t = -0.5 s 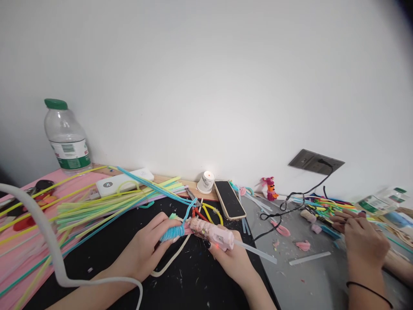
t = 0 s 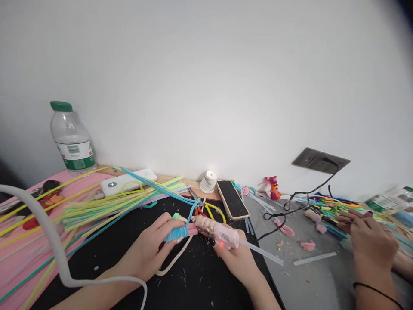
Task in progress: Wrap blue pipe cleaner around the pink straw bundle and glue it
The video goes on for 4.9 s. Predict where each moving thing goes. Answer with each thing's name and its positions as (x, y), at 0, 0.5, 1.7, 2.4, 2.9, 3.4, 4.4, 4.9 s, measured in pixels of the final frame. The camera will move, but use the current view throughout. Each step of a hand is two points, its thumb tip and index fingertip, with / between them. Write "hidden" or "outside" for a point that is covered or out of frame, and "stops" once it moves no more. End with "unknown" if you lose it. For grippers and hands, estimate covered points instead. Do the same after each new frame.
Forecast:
pink hot glue gun: hidden (222, 230) hidden (261, 227) (264, 232) stops
pink bundle wrapped in blue pipe cleaner: (180, 232) (181, 233) (178, 229) (177, 226) (187, 245) (188, 247) (179, 224) (177, 222)
left hand: (175, 234)/(186, 226) (175, 236)/(187, 228) (175, 231)/(183, 224) (174, 229)/(181, 221) (179, 244)/(194, 242) (181, 245)/(194, 244) (175, 226)/(181, 215) (179, 219)/(180, 213)

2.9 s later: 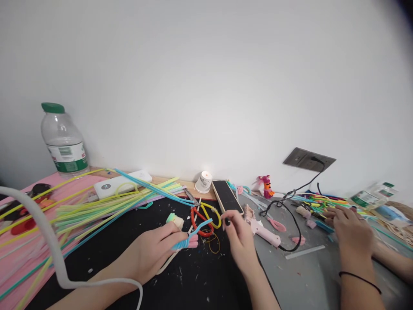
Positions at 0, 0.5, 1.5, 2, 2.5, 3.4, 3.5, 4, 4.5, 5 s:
pink bundle wrapped in blue pipe cleaner: (183, 243) (184, 245) (175, 223) (173, 221) (172, 218) (173, 224) (174, 224) (174, 228) (175, 233) (178, 231)
left hand: (175, 242)/(190, 240) (177, 243)/(190, 242) (171, 225)/(177, 214) (175, 218)/(176, 212) (172, 213)/(177, 213) (172, 213)/(179, 213) (172, 214)/(180, 214) (175, 217)/(178, 224) (174, 218)/(180, 232) (174, 235)/(185, 226)
right hand: (229, 218)/(224, 220) (213, 224)/(217, 240) (198, 240)/(194, 250) (190, 239)/(188, 250) (182, 231)/(183, 242) (186, 231)/(184, 241) (187, 230)/(186, 241) (186, 229)/(191, 240) (186, 231)/(186, 232) (187, 227)/(190, 236)

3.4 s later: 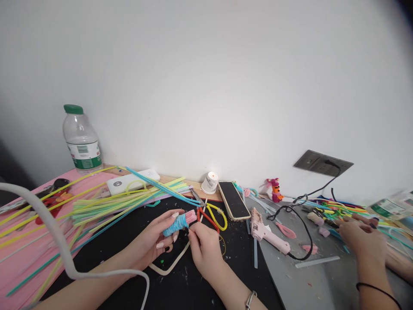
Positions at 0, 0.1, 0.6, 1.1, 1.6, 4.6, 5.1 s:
pink bundle wrapped in blue pipe cleaner: (179, 223) (180, 224) (180, 228) (181, 232) (184, 231) (174, 218) (174, 217)
left hand: (178, 212)/(185, 213) (179, 213)/(186, 213) (181, 217)/(184, 224) (181, 218)/(186, 231) (180, 234)/(191, 226) (174, 221)/(179, 214) (174, 221)/(178, 212)
right hand: (192, 231)/(190, 241) (193, 230)/(192, 242) (192, 229)/(197, 241) (192, 231)/(192, 232) (193, 227)/(195, 236) (198, 232)/(197, 238) (203, 227)/(207, 243)

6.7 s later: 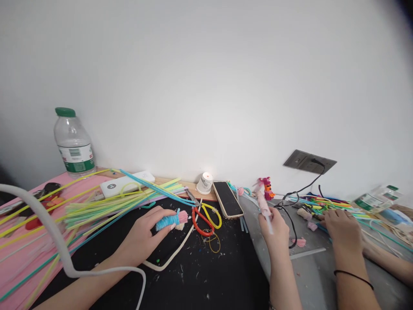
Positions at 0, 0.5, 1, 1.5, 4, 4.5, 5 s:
pink hot glue gun: (263, 203) (214, 224) (207, 225) (207, 226) hidden (206, 227) (205, 228)
right hand: (260, 214)/(260, 211) (207, 234)/(200, 224) (204, 236)/(197, 228) (203, 237)/(196, 230) unknown

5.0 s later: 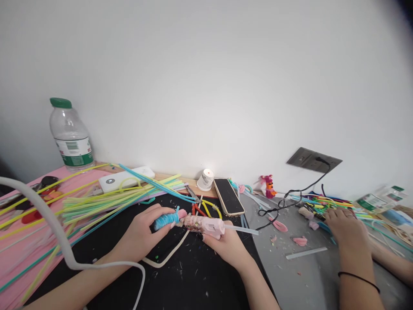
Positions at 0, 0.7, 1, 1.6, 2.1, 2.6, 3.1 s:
pink bundle wrapped in blue pipe cleaner: (170, 219) (170, 219) (170, 217) (169, 218) (172, 224) (173, 227) (174, 228)
left hand: (173, 221)/(175, 213) (175, 220)/(176, 214) (176, 218)/(174, 214) (177, 217)/(175, 215) (174, 226)/(177, 218) (174, 230)/(177, 220) (177, 231)/(181, 224)

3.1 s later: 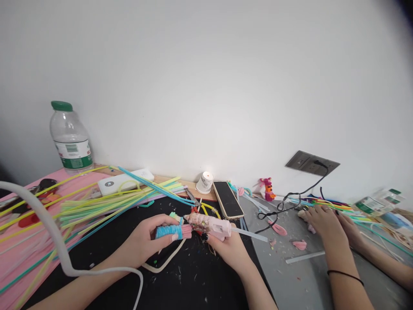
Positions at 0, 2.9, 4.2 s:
pink bundle wrapped in blue pipe cleaner: (174, 232) (172, 229) (177, 240)
left hand: (176, 235)/(180, 227) (172, 231)/(177, 225) (172, 242)/(186, 238)

